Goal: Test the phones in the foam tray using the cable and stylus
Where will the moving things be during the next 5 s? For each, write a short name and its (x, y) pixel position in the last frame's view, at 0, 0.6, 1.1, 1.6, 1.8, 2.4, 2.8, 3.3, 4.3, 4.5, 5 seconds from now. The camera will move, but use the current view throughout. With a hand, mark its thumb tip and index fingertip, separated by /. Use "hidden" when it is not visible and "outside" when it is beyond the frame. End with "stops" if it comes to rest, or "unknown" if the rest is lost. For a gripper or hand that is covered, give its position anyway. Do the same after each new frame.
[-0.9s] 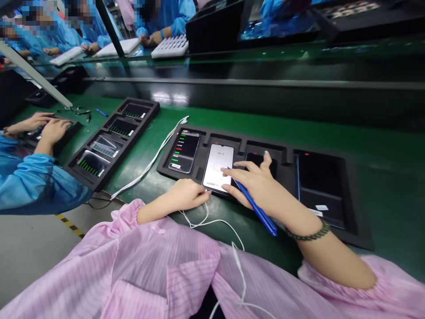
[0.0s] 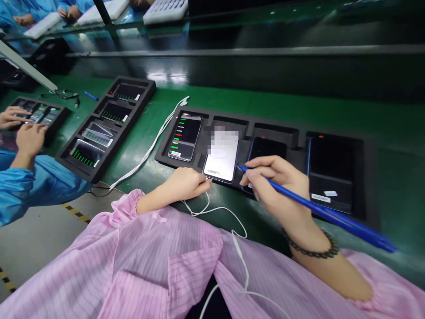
blue stylus: (309, 206) (281, 210) (279, 210) (239, 194) (252, 195) (250, 205) (245, 209) (238, 194) (269, 154) (263, 157) (264, 155)
white earphone cable: (233, 233) (234, 234) (233, 234) (232, 233) (229, 230) (231, 236) (232, 238) (237, 245) (266, 259) (267, 260) (275, 265)
smartphone with white label: (222, 154) (223, 156) (223, 156) (223, 152) (224, 155) (220, 154) (219, 152) (218, 152) (221, 143) stops
smartphone with white label: (266, 159) (266, 159) (266, 159) (266, 159) (266, 159) (266, 159) (266, 159) (266, 159) (262, 169) stops
left hand: (209, 181)/(197, 189) (208, 181)/(195, 191) (208, 182)/(196, 191) (210, 182)/(198, 189) (210, 183)/(197, 190) (209, 180)/(198, 187) (206, 179)/(197, 187) (209, 182)/(197, 194) (247, 190)/(242, 205) (250, 199)/(233, 209) (257, 192)/(245, 202)
right hand: (242, 171)/(240, 169) (232, 183)/(236, 188) (233, 183)/(236, 190) (212, 169)/(207, 169) (223, 168)/(219, 167) (224, 177)/(221, 172) (223, 183)/(223, 179) (224, 174)/(225, 172) (261, 137)/(262, 138) (263, 136)/(262, 138) (266, 136)/(263, 140)

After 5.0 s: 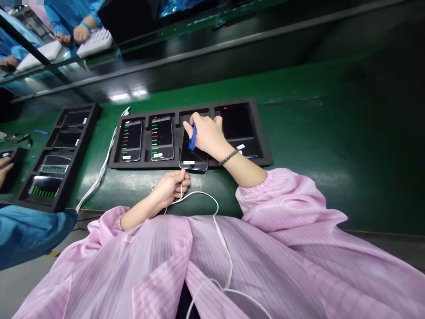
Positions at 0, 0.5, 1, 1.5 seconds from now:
blue stylus: (193, 137) (198, 133) (230, 136) (235, 139)
white earphone cable: (214, 218) (215, 217) (203, 217) (193, 233)
left hand: (191, 167)/(185, 178) (189, 175)/(184, 176) (188, 232)/(216, 244) (193, 225)/(184, 227)
right hand: (186, 123)/(189, 126) (188, 122)/(191, 126) (218, 117)/(215, 121) (222, 119)/(217, 124)

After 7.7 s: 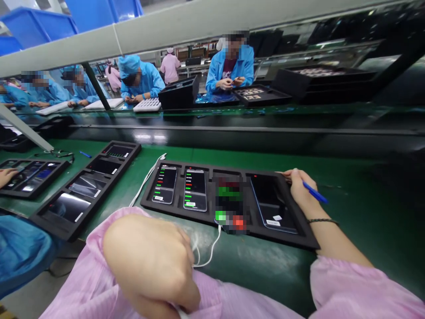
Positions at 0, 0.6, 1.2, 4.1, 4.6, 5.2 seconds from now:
blue stylus: hidden (289, 230) (293, 233) (298, 230) (297, 232) (311, 235)
white earphone cable: (199, 265) (216, 281) (222, 276) (213, 236) (215, 235) (212, 233)
left hand: outside/(166, 304) (181, 298)/(171, 299) (208, 305)/(191, 298) (225, 265)/(180, 312) (250, 266)/(202, 308) unknown

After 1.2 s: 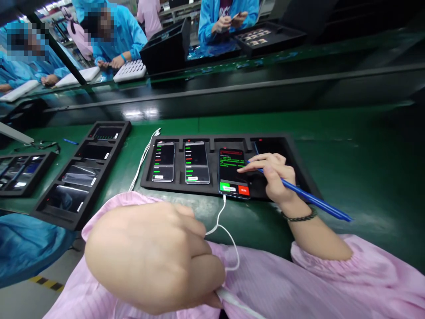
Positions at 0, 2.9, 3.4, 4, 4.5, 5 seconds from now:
blue stylus: (307, 196) (311, 191) (309, 193) (325, 195) (332, 202) (308, 205)
white earphone cable: (237, 257) (227, 221) (229, 220) (225, 218) (231, 243) (222, 225)
left hand: (226, 291)/(205, 281) (250, 261)/(197, 314) (282, 257)/(223, 308) unknown
right hand: (262, 167)/(239, 173) (247, 187)/(263, 196) (247, 188)/(257, 196) (252, 182)/(265, 191) (257, 176)/(269, 184) (252, 173)/(259, 177)

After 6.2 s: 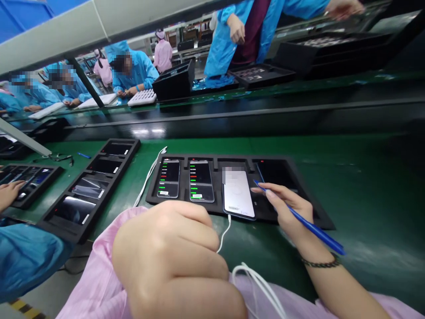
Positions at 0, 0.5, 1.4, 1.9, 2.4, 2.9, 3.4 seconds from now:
blue stylus: (299, 218) (277, 212) (268, 223) (292, 228) (296, 238) (294, 229) (266, 225)
white earphone cable: (220, 248) (220, 246) (240, 246) (245, 249) (245, 245) (247, 278) (246, 278)
right hand: (263, 190)/(256, 188) (254, 195)/(239, 193) (243, 208)/(231, 202) (265, 204)/(249, 202) (258, 212)/(246, 214) (262, 204)/(249, 205) (242, 215)/(241, 203)

